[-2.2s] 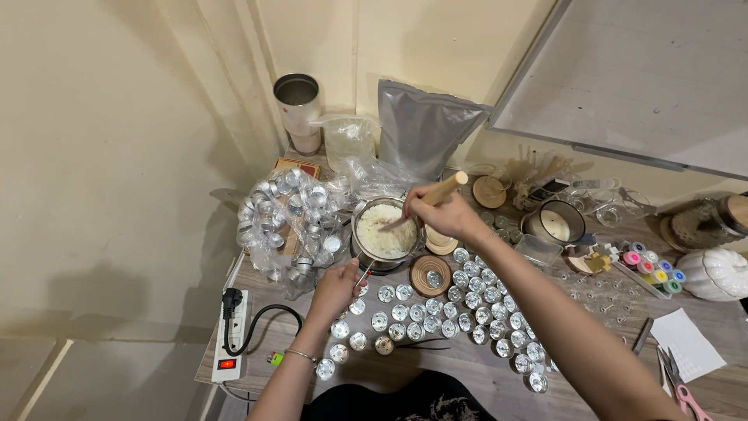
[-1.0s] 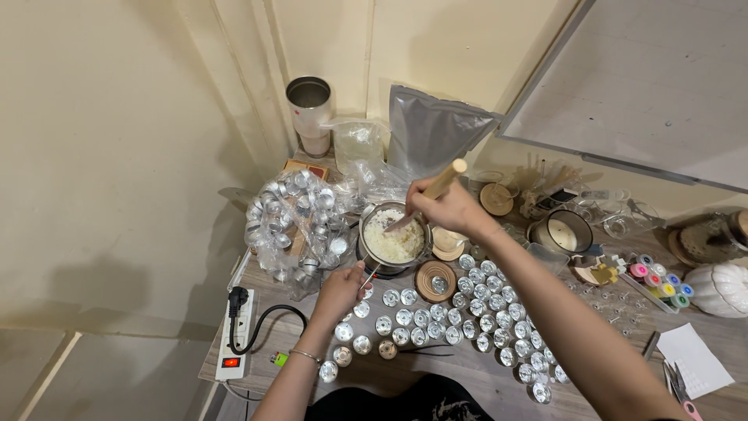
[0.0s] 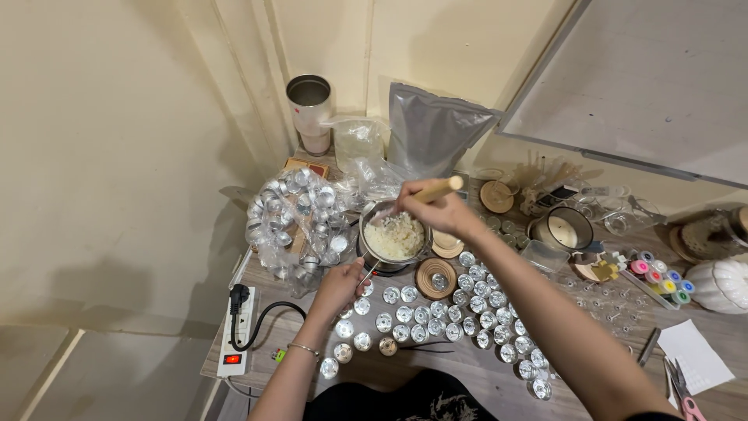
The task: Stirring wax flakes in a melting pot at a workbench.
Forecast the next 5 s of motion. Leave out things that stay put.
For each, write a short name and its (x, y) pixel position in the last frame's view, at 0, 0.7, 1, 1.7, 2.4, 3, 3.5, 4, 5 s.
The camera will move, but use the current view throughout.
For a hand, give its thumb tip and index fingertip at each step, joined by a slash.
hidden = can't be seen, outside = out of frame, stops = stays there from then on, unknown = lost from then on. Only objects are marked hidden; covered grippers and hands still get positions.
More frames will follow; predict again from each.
pink silicone spatula with wooden handle: (418, 200) (428, 202) (438, 206) (429, 210) (429, 199) (425, 219) (426, 212) (428, 211) (431, 206)
right hand: (404, 200)/(403, 211) (416, 201)/(414, 207) (426, 203)/(420, 214) (414, 208)/(412, 220) (416, 199)/(411, 209) (412, 221)/(413, 231) (413, 211)/(410, 221) stops

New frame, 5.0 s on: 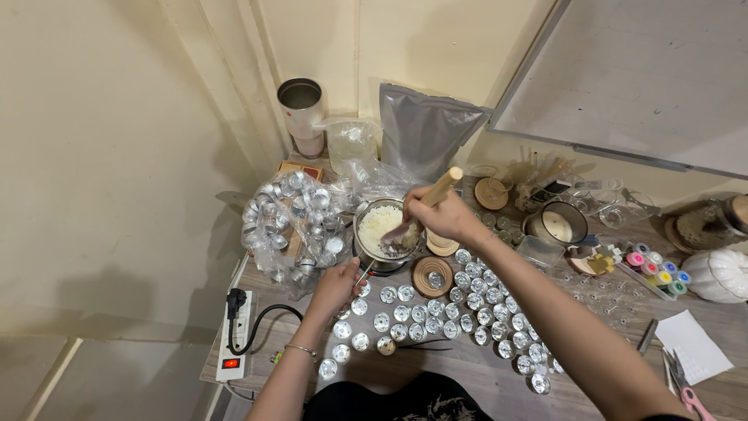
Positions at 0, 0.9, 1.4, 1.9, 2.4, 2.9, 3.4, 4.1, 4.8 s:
pink silicone spatula with wooden handle: (423, 206) (422, 209) (439, 213) (459, 216) (463, 218) (448, 221) (443, 228) (440, 228) (437, 219)
right hand: (408, 207)/(406, 219) (409, 208)/(405, 220) (423, 226)/(420, 225) (441, 211)/(433, 219) (444, 212)/(437, 220) (431, 215)/(429, 223) (427, 226)/(423, 232) (423, 222)/(426, 224) (422, 216)/(425, 223)

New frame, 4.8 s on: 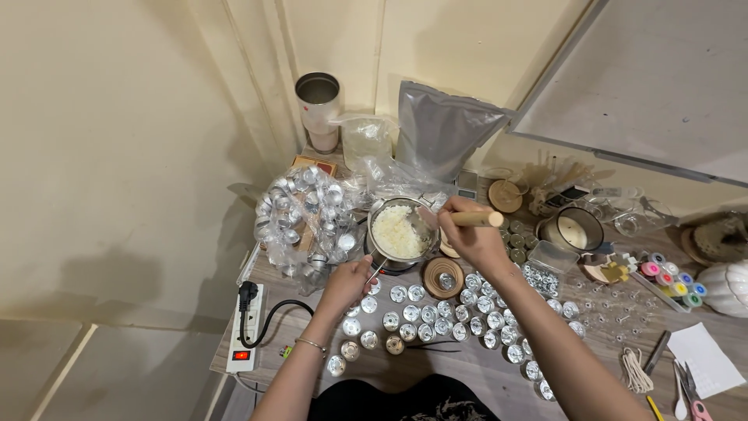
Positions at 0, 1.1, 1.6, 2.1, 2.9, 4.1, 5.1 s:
pink silicone spatula with wooden handle: (456, 218) (461, 216) (457, 215) (444, 213) (441, 214) (446, 213) (444, 204)
right hand: (442, 214)/(443, 221) (438, 213)/(435, 221) (435, 214)/(431, 221) (427, 214)/(424, 222) (425, 214)/(420, 223) (426, 211)/(422, 218) (426, 205)/(422, 215)

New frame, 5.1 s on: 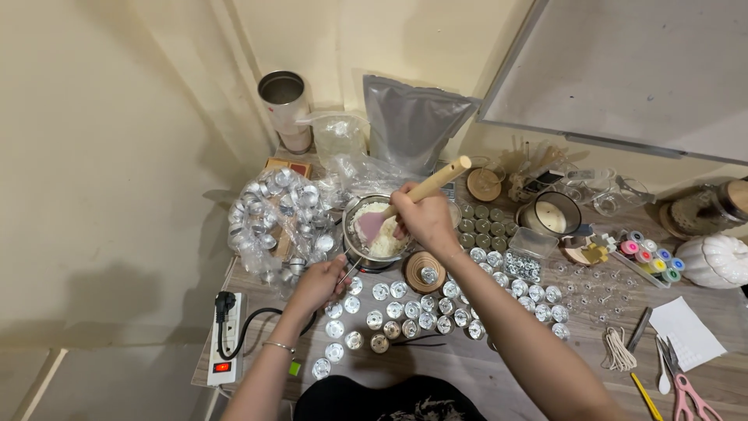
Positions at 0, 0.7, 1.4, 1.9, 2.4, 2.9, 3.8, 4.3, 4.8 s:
pink silicone spatula with wooden handle: (413, 196) (431, 198) (413, 209) (419, 202) (409, 208) (411, 207) (402, 202) (409, 197) (402, 206)
right hand: (395, 200)/(392, 209) (413, 200)/(412, 207) (392, 222)/(392, 225) (400, 207)/(396, 215) (397, 210)/(395, 214) (396, 211)/(392, 217) (390, 208)/(388, 208) stops

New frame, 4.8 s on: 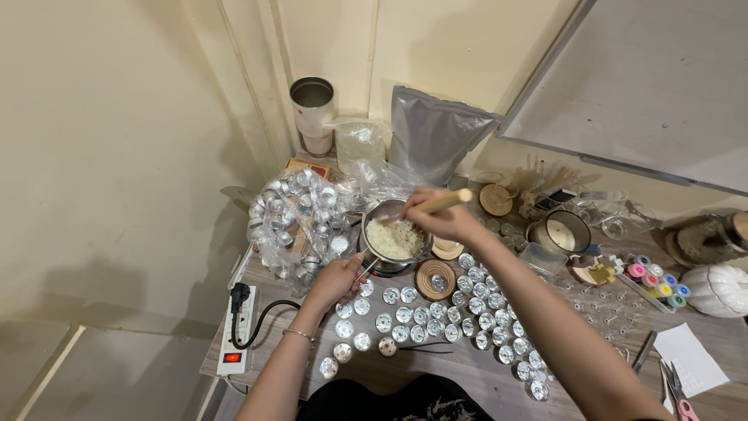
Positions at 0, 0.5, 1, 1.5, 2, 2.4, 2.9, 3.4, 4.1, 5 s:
pink silicone spatula with wooden handle: (424, 208) (419, 191) (435, 190) (428, 196) (427, 205) (429, 209) (438, 197) (427, 199) (423, 185) (437, 195)
left hand: (359, 255)/(361, 282) (360, 254)/(360, 281) (361, 254)/(361, 281) (361, 255)/(361, 282) (361, 256)/(362, 284) (362, 256)/(361, 284) (361, 256)/(361, 283) (360, 255)/(360, 283) (359, 259)/(359, 287) (351, 234)/(344, 247)
right hand: (414, 210)/(410, 213) (403, 204)/(407, 201) (419, 195)/(426, 203) (418, 198)/(424, 213) (411, 211)/(416, 215) (415, 221)/(416, 221) (419, 208)/(419, 216) (413, 212)/(413, 216) (412, 198)/(412, 205) (425, 200)/(419, 210)

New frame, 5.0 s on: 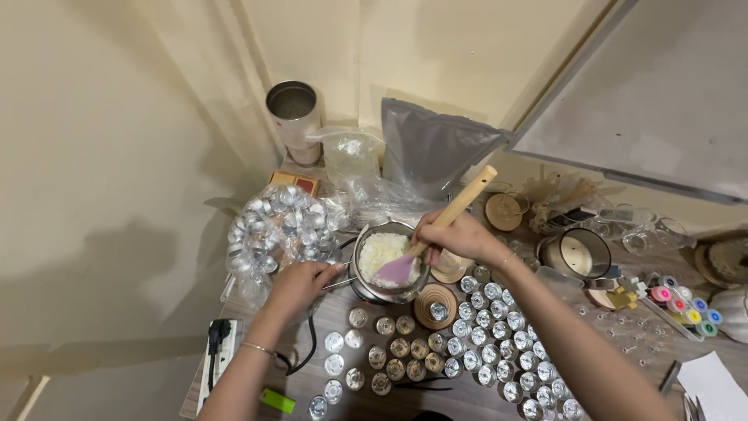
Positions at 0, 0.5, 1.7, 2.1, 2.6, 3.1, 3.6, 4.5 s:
pink silicone spatula with wooden handle: (436, 227) (442, 221) (433, 252) (433, 254) (438, 246) (433, 248) (450, 237) (427, 270)
left hand: (340, 268)/(333, 280) (341, 269)/(330, 280) (348, 290)/(339, 321) (349, 291)/(345, 325) stops
right hand: (422, 233)/(416, 242) (422, 225)/(418, 237) (413, 250)/(408, 259) (411, 250)/(406, 256) (419, 238)/(411, 249) (413, 243)/(408, 251) (429, 233)/(424, 242) (411, 275)/(409, 268)

